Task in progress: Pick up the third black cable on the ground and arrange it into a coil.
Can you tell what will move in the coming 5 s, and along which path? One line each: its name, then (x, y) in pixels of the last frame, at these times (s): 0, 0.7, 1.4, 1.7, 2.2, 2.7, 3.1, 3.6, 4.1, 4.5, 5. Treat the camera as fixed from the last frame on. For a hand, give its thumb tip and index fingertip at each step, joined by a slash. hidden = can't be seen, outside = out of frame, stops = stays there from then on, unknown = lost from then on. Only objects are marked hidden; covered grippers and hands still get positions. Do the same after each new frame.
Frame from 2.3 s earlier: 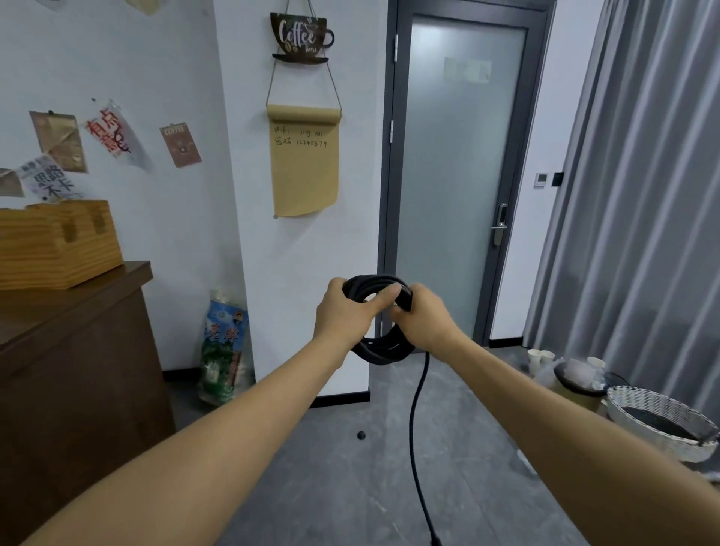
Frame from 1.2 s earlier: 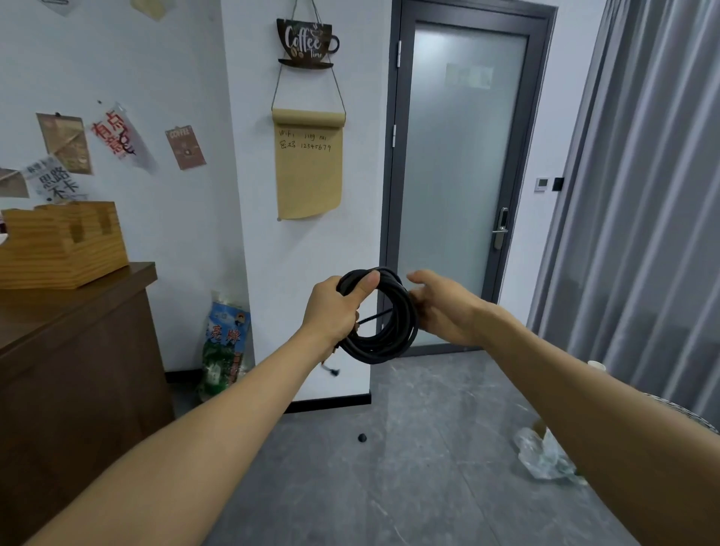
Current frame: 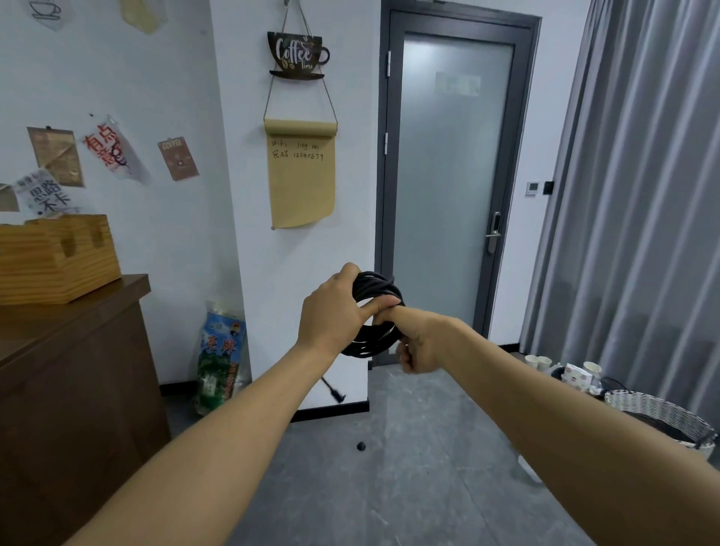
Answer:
large coiled black cable: (371, 314) (347, 307) (331, 309) (356, 304) (364, 300) (379, 302) (391, 315) (372, 307) (351, 304) (363, 297) (370, 286)
left hand: (395, 290)/(357, 282) (361, 281)/(329, 283) (330, 271)/(310, 293) (339, 266)/(337, 299) (339, 266)/(346, 300) (361, 267)/(360, 294) (376, 286)/(378, 305) (361, 283)/(353, 299) (335, 278)/(339, 297) (344, 279)/(355, 302) (353, 274)/(358, 291)
right hand: (374, 330)/(386, 335) (366, 323)/(361, 315) (409, 307)/(416, 328) (402, 303)/(399, 324) (376, 291)/(373, 305) (383, 302)/(386, 307) (387, 324)/(399, 314) (385, 335)/(387, 336) (389, 314)/(397, 337) (398, 316)/(401, 334) (408, 318)/(418, 322)

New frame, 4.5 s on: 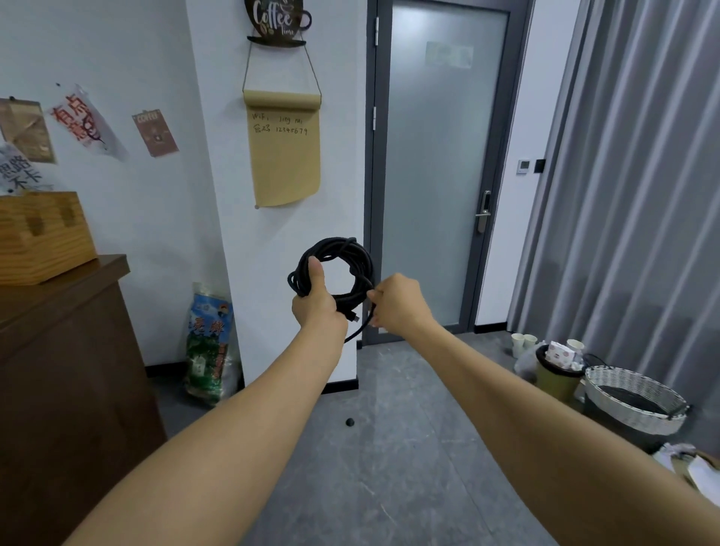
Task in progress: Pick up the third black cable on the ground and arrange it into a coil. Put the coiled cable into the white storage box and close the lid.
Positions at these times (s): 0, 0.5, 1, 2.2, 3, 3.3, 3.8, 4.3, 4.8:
large coiled black cable: (334, 275) (341, 263) (368, 268) (373, 275) (390, 291) (391, 295) (392, 293) (382, 319) (381, 383)
left hand: (313, 256)/(327, 280) (323, 251)/(330, 269) (354, 266)/(376, 289) (359, 262)/(364, 272) (394, 288)/(388, 294) (387, 302)/(379, 304) (372, 292)/(363, 293) (362, 321)/(359, 322) (358, 373)/(349, 366)
right hand: (370, 294)/(373, 312) (379, 296)/(387, 300) (367, 275)/(380, 289) (377, 282)/(379, 292) (393, 295)/(396, 306) (394, 300)/(395, 312) (394, 297)/(397, 307) (386, 316)/(390, 327) (390, 386)/(393, 391)

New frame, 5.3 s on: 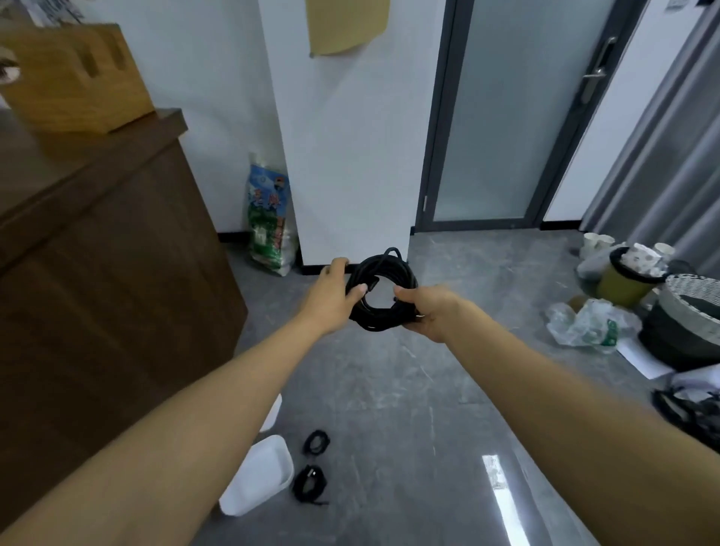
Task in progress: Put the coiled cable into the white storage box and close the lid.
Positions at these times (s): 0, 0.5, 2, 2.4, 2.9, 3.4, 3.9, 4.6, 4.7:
large coiled black cable: (380, 292) (246, 374) (231, 480) (238, 477) stops
coiled black cable with silver plugs: (309, 484) (309, 484) (309, 484) (309, 484) (308, 485) (322, 471) (294, 460) (257, 448) (258, 448)
left hand: (364, 281)/(346, 260) (212, 379)/(208, 367) (215, 505)/(213, 483) (277, 471)/(277, 456) (294, 478)/(296, 466) (301, 470)/(296, 466) (287, 451)/(290, 453) (244, 448)/(249, 454) (245, 447)/(250, 453)
right hand: (391, 292)/(394, 298) (266, 375)/(277, 383) (247, 473)/(251, 475) (303, 459)/(306, 453) (312, 478)/(320, 481) (327, 469)/(334, 471) (298, 456)/(300, 450) (274, 448)/(270, 450) (271, 448)/(269, 451)

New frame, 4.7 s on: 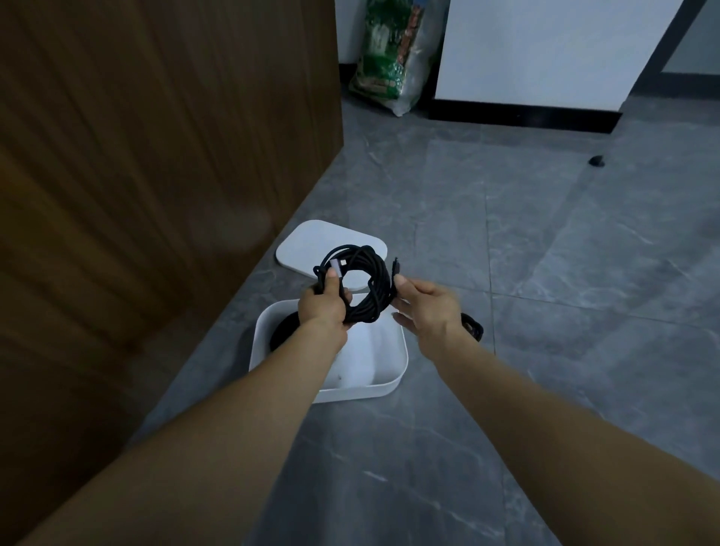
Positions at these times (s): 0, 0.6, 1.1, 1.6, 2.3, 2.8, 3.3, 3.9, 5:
coiled black cable with silver plugs: (356, 284) (357, 315) (365, 331) (372, 330) stops
small coiled black cable: (471, 326) (471, 326) (471, 326) (471, 326) (457, 333) (389, 285) (380, 315) (372, 321) (377, 324)
left hand: (331, 267)/(341, 283) (350, 303)/(347, 322) (355, 342)/(351, 341) (362, 337)/(357, 323) (383, 332)/(378, 315) (335, 327)/(331, 306) (306, 337)/(304, 315) (321, 324)/(323, 306) (346, 279)/(320, 251)
right hand: (394, 278)/(388, 282) (377, 326)/(375, 328) (393, 336)/(386, 334) (408, 306)/(403, 308) (472, 346)/(459, 341) (390, 308)/(389, 301) (379, 329)/(373, 324) (376, 327)/(368, 321) (368, 253)/(387, 243)

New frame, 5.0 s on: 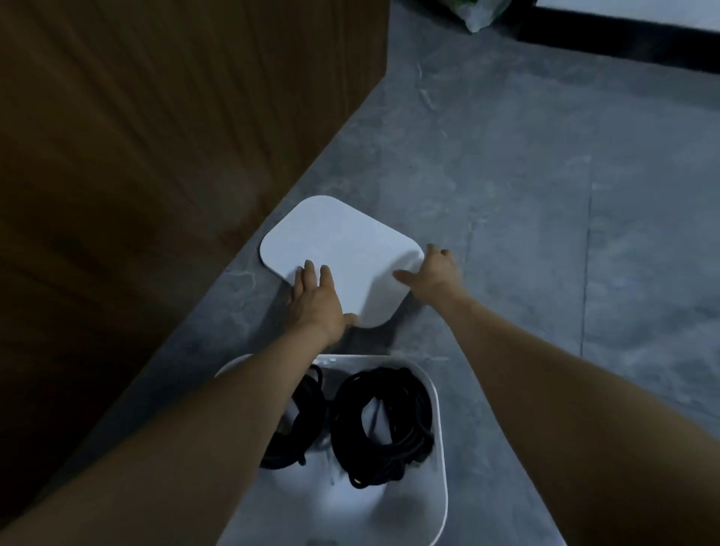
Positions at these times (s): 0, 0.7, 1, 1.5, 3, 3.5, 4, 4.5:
white box lid: (341, 259) (353, 251) (375, 263) (337, 422) (339, 424) (345, 411) (341, 419) (304, 351)
white storage box: (334, 456) (334, 456) (334, 456) (334, 456) hidden hidden hidden (295, 395)
left hand: (353, 310)/(320, 258) (337, 304)/(319, 268) (295, 260)/(259, 230) (242, 399)/(224, 384) (231, 429)/(223, 376) (249, 414)/(235, 364) (306, 467)/(313, 395) (238, 388)/(281, 350)
right hand: (393, 270)/(425, 252) (419, 253)/(421, 253) (476, 270)/(465, 275) (445, 413)/(440, 399) (425, 441)/(446, 405) (434, 435)/(459, 383) (432, 442)/(459, 377) (361, 398)/(398, 347)

